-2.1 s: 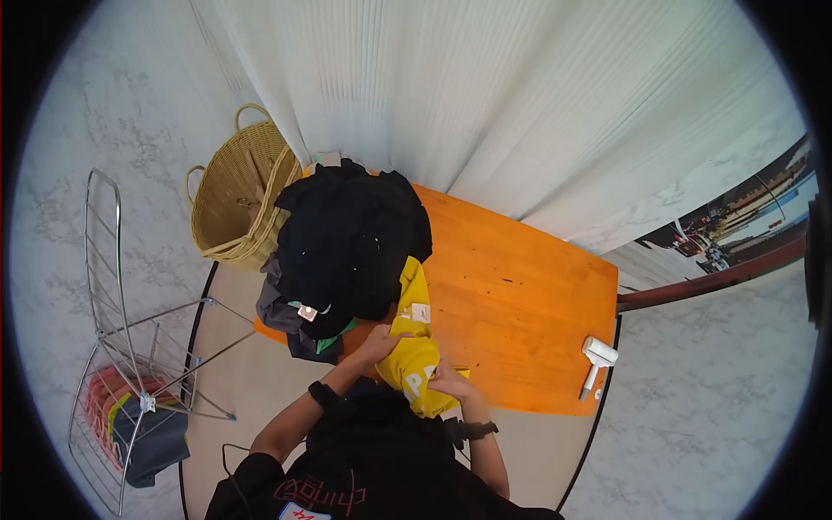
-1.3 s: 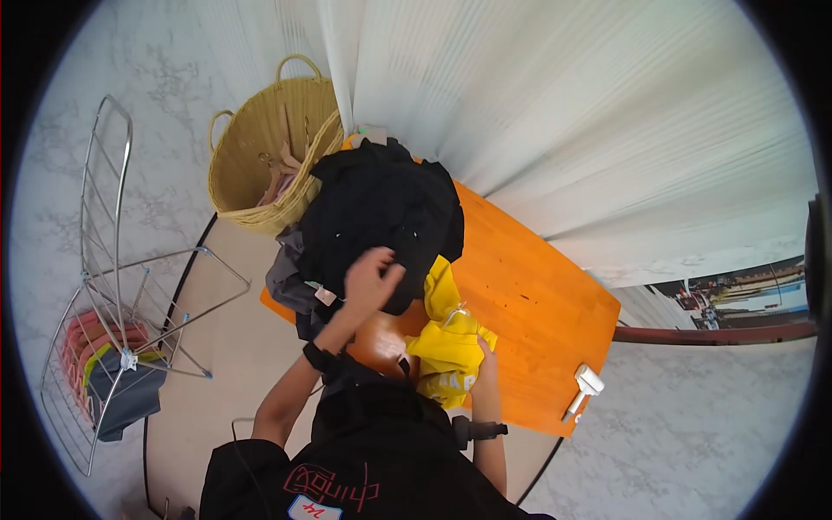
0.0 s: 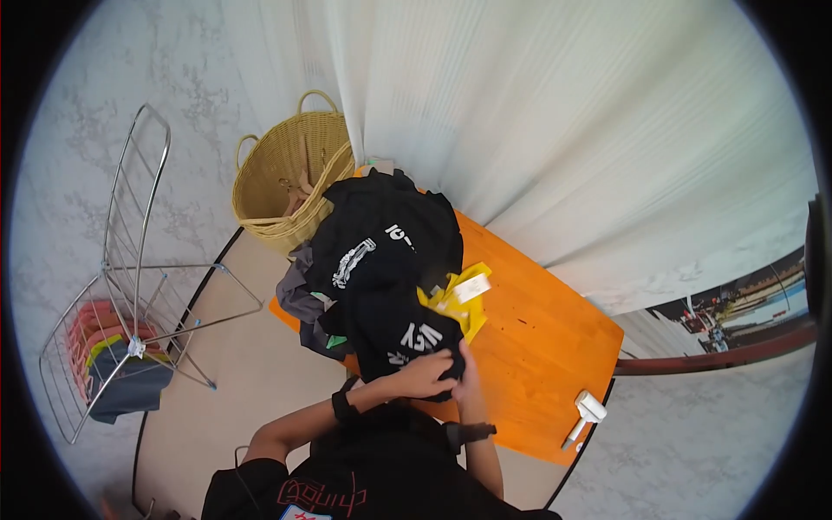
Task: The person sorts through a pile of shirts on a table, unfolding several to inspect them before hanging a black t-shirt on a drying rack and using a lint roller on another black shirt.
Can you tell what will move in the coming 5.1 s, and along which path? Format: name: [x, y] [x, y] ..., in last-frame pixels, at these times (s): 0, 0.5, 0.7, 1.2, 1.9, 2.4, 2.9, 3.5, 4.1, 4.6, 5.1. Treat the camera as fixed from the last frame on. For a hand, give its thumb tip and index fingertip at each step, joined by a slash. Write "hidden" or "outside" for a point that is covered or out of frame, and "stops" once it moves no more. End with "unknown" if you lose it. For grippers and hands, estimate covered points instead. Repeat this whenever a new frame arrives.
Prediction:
yellow printed t-shirt: [460, 299] [500, 323] [515, 319] [472, 267] [417, 203] [432, 213] stops
navy t-shirt with round white Valley logo: [403, 325] [467, 357] [480, 353] [477, 326] [358, 230] [375, 241] stops
black t-shirt with white BB logo: [370, 247] [382, 257] [384, 252] [355, 245] [245, 358] [499, 355] [487, 374] [487, 371] [478, 379] [470, 392] [517, 413]
left hand: [454, 383]/[449, 372] [359, 266]/[351, 254] [366, 261]/[358, 248] [329, 229]/[334, 216] [189, 349]/[194, 298] [490, 462]/[480, 459] [487, 375]/[487, 360] [439, 340]/[434, 353] [410, 365]/[399, 375] [408, 413]/[389, 411] [508, 403]/[515, 366]
right hand: [462, 342]/[447, 340] [525, 369]/[510, 356] [537, 363]/[525, 352] [530, 320]/[513, 305] [396, 250]/[417, 245] [489, 363]/[475, 357] [514, 373]/[496, 366] [523, 368]/[505, 361] [545, 380]/[528, 366] [526, 401]/[522, 390] [562, 395]/[552, 376]

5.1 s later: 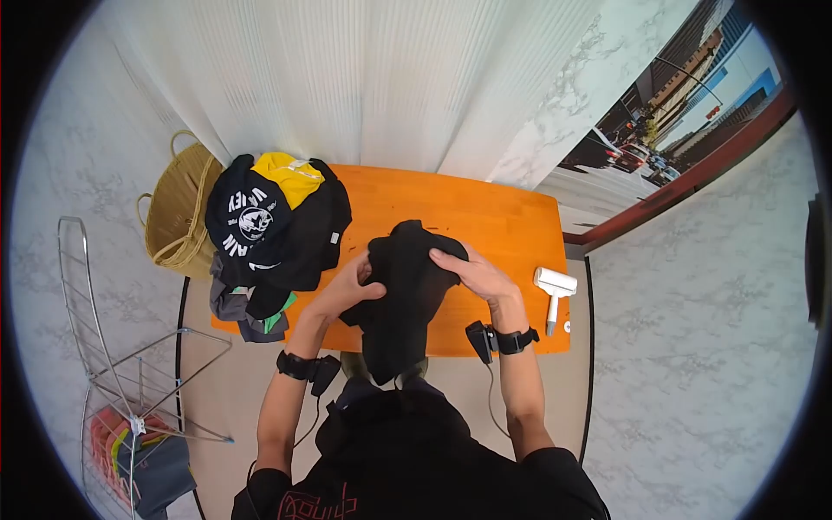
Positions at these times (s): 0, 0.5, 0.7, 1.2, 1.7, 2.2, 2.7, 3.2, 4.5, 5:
black t-shirt with white BB logo: [403, 292] [355, 226] [303, 207] [342, 232] [447, 262] [403, 253] [377, 272] [365, 255] [394, 264] [333, 218]
left hand: [389, 286]/[390, 252] [347, 109]/[337, 110] [232, 36]/[225, 44] [165, 124]/[162, 157] [438, 250]/[439, 174] [366, 182]/[372, 174] [299, 209]/[314, 208] [259, 239]/[286, 247] [345, 228]/[334, 177] [298, 109]/[294, 124]
right hand: [432, 249]/[423, 240] [395, 244]/[398, 208] [388, 242]/[390, 228] [449, 183]/[442, 202] [440, 185]/[439, 213] [445, 256]/[444, 255] [415, 228]/[404, 222] [410, 195]/[406, 210] [377, 210]/[389, 207] [404, 228]/[393, 208]

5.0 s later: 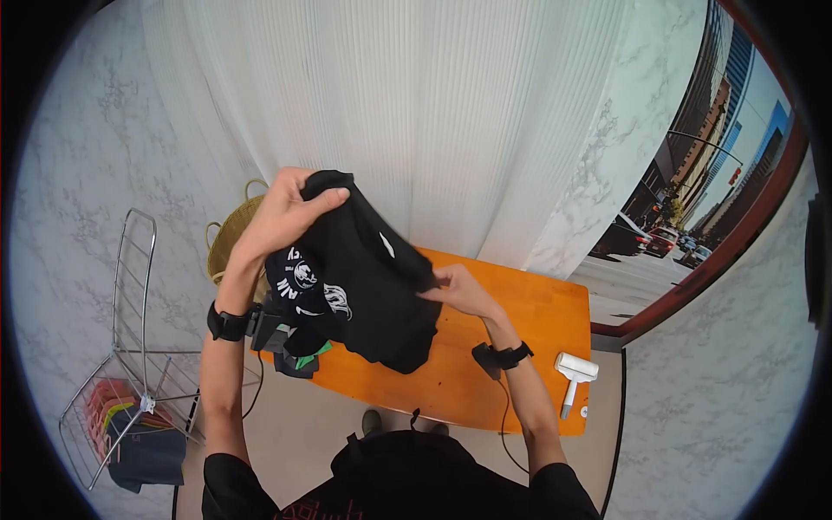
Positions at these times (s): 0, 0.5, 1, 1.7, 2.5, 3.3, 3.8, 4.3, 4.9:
navy t-shirt with round white Valley logo: [296, 277] [296, 277] [296, 277] [296, 277] [296, 277] [296, 277] [279, 245] [369, 321] [363, 277]
black t-shirt with white BB logo: [364, 273] [383, 228] [376, 238] [359, 234] [418, 321] [440, 344] [486, 307] stops
left hand: [343, 192]/[341, 201] [269, 122]/[270, 144] [256, 119]/[248, 147] [216, 114]/[208, 145] [336, 364]/[344, 373] [357, 298]/[346, 289] [338, 285]/[331, 282] [374, 309]/[381, 312] [364, 252]/[368, 261]
right hand: [419, 291]/[414, 275] [493, 125]/[518, 141] [517, 208]/[539, 213] [547, 209]/[549, 215] [443, 195]/[456, 199] [445, 354]/[443, 355] [425, 356]/[437, 356] [436, 313]/[424, 322] [406, 287]/[407, 254]

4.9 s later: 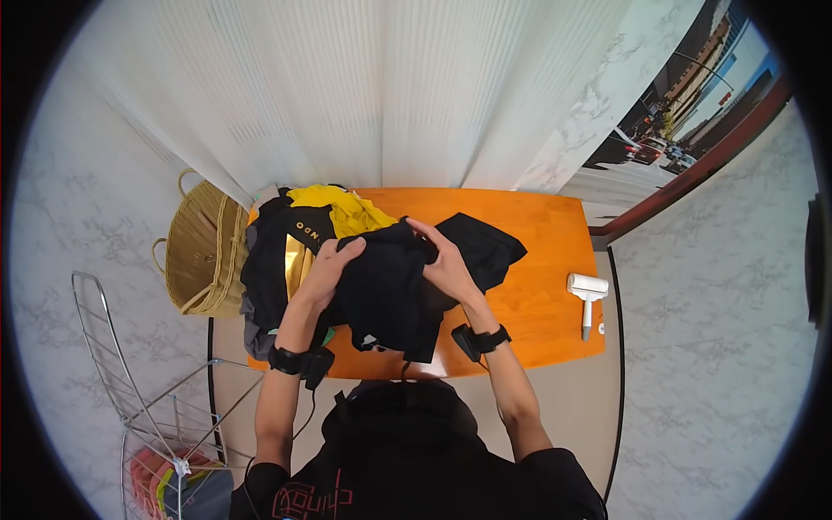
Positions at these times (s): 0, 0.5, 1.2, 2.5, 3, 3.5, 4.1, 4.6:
yellow printed t-shirt: [346, 211] [346, 211] [346, 211] [356, 254] [354, 265] [333, 283] [275, 226] [375, 227]
navy t-shirt with round white Valley logo: [383, 286] [379, 244] [440, 289] stops
left hand: [361, 238]/[366, 243] [313, 195]/[311, 214] [417, 309]/[402, 297] [371, 356]/[365, 361] [334, 305]/[340, 304] [303, 310]/[311, 304] [116, 185]/[132, 192] [327, 258]/[335, 243]
right hand: [420, 261]/[412, 221] [399, 137]/[413, 138] [461, 271]/[479, 252] [383, 252]/[390, 255] [338, 331]/[333, 323] [345, 264]/[328, 250] [314, 93]/[335, 113] [477, 85]/[487, 101]

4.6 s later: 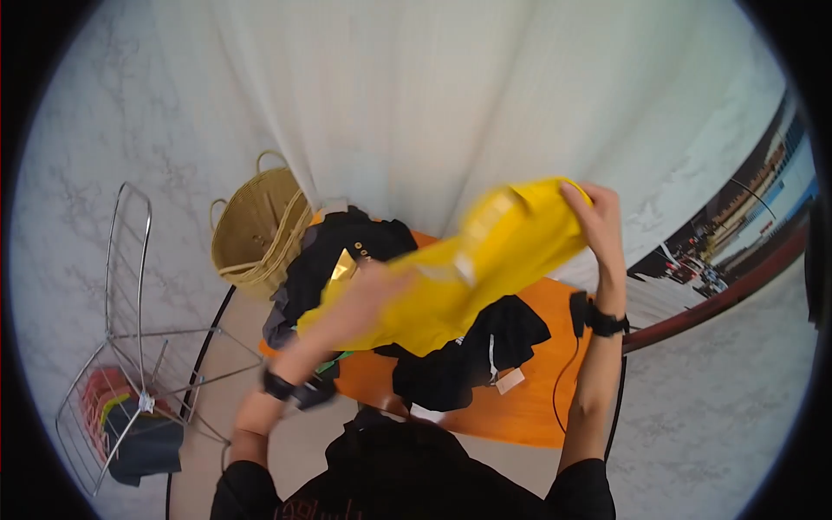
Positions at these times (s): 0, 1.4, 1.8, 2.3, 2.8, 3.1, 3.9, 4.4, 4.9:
yellow printed t-shirt: [462, 270] [401, 375] stops
black t-shirt with gold print: [341, 264] [376, 297] [451, 327] [452, 340] stops
black t-shirt with number 7: hidden [358, 275] [358, 275] [358, 275] [358, 275] [360, 276] [402, 263] stops
dark gray garment: [278, 320] [278, 320] [278, 320] [278, 320] [278, 320] [281, 311] [341, 301] [334, 291] [308, 312]
green garment: [325, 365] [325, 365] [325, 365] [325, 365] [325, 365] [325, 365] [344, 227] [356, 242] [356, 242]
beige t-shirt: hidden [334, 202] [334, 202] [334, 202] [334, 202] [334, 202] [361, 230] stops
left hand: [404, 282]/[410, 273] [449, 339]/[429, 346] [405, 320]/[400, 324] [326, 272]/[317, 270] [315, 275]/[309, 287] [314, 274]/[307, 278] [381, 325]/[375, 319] [356, 301]/[348, 307] [284, 314]/[280, 323]
right hand: [564, 184]/[567, 198] [443, 310]/[443, 315] [499, 319]/[499, 320] [461, 364]/[481, 353] stops

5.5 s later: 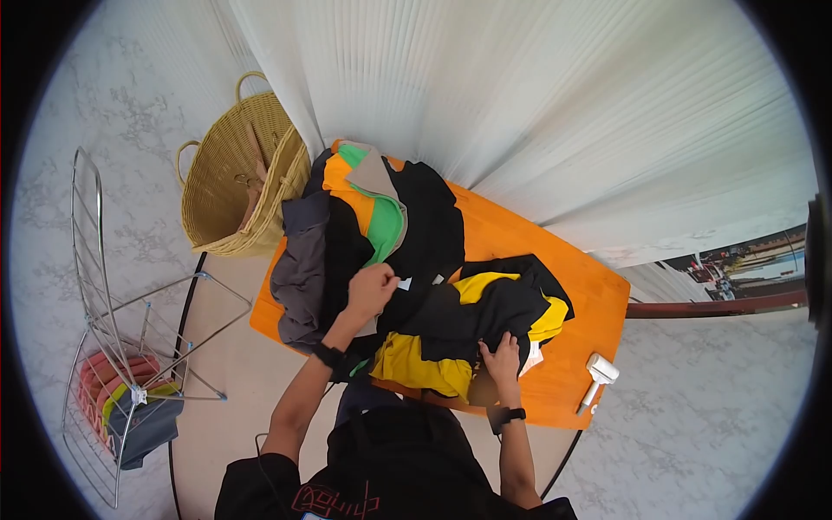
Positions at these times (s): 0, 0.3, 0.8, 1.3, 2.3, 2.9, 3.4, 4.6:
black t-shirt with number 7: [426, 234] [432, 237] [345, 255] [326, 267] [358, 298] [484, 307] [457, 340] [331, 325]
green garment: [385, 227] [385, 227] [436, 283] [413, 240] stops
beige t-shirt: [373, 177] [373, 177] [353, 180] [341, 211] stops
orange garment: [347, 191] [347, 191] [413, 258] [420, 227] stops
black t-shirt with cartoon print: hidden hidden hidden hidden hidden hidden [483, 277] [485, 321]
left hand: [397, 280]/[388, 278] [412, 271]/[404, 252] [279, 250]/[278, 255] [283, 272]/[256, 261] [410, 359]/[391, 368] [412, 278]/[414, 275] [221, 254]/[232, 244] [193, 271]/[212, 258]
right hand: [481, 344]/[505, 333] [482, 345]/[507, 333] [483, 346]/[507, 332] [506, 321]/[515, 322] [415, 281]/[406, 292] [554, 294]/[538, 279] [575, 331]/[579, 325] [527, 340]/[538, 344]

